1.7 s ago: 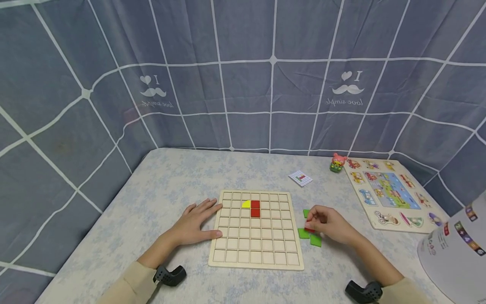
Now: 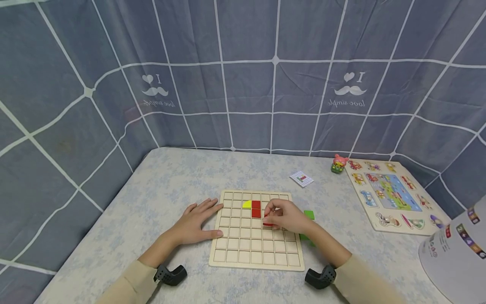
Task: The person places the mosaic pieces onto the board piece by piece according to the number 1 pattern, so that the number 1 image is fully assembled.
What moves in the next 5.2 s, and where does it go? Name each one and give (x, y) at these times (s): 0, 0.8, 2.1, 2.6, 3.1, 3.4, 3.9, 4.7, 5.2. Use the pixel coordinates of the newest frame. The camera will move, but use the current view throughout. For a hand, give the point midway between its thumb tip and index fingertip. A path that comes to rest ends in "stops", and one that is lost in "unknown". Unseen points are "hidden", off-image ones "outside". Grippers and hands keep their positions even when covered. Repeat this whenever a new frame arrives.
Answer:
red square tile: (268, 225) (257, 225) stops
right hand: (261, 219) (251, 221) (249, 223) (249, 223) (254, 222) (267, 219) (286, 216) (304, 214) (305, 214)

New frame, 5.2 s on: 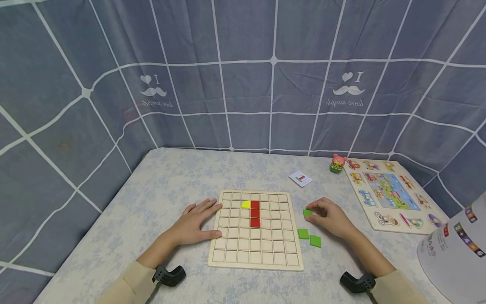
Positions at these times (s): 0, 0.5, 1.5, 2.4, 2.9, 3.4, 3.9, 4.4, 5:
green square tile: (308, 213) (309, 213) (305, 215) (292, 219) (280, 220) (265, 223) (253, 226) (245, 231) (243, 233)
right hand: (304, 214) (305, 215) (302, 214) (288, 218) (276, 219) (262, 222) (250, 226) (241, 229) (240, 233)

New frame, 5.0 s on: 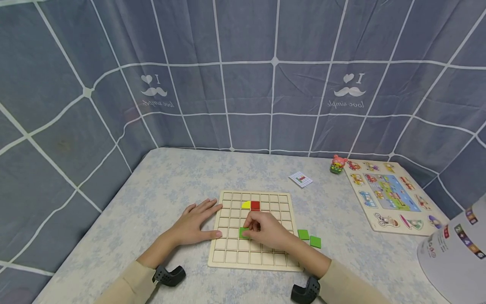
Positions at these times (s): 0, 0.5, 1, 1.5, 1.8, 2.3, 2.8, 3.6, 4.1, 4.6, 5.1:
right hand: (240, 233) (240, 234) (241, 230) (253, 229) (264, 227) (283, 224) (295, 225) (299, 235) (300, 230) (300, 225) (295, 226)

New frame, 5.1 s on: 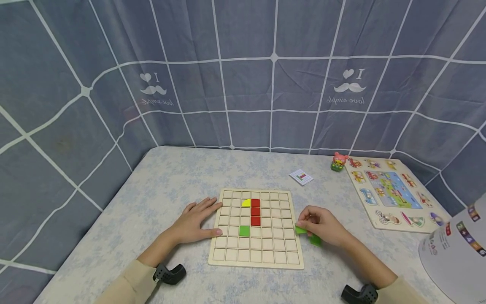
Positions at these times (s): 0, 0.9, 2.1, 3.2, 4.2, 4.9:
green square tile: (300, 230) (276, 233) (255, 230) stops
right hand: (295, 224) (271, 230) (251, 230) stops

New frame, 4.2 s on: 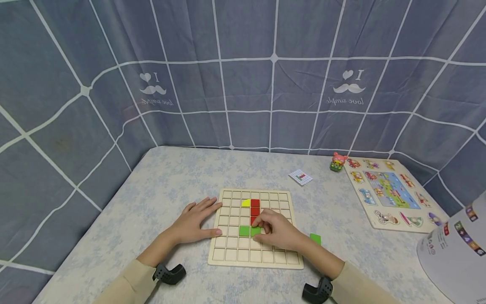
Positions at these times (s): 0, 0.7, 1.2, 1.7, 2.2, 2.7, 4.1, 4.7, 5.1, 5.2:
right hand: (250, 234) (251, 233) (262, 231) (275, 227) (288, 225) (302, 224) (312, 241) (311, 238) stops

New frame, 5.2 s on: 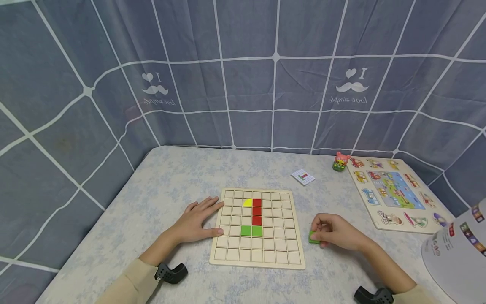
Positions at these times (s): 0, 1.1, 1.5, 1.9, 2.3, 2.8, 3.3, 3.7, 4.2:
green square tile: (314, 237) (293, 234) (283, 233) (276, 232) (269, 231) stops
right hand: (310, 237) (288, 232) (279, 231) (271, 230) (265, 231) stops

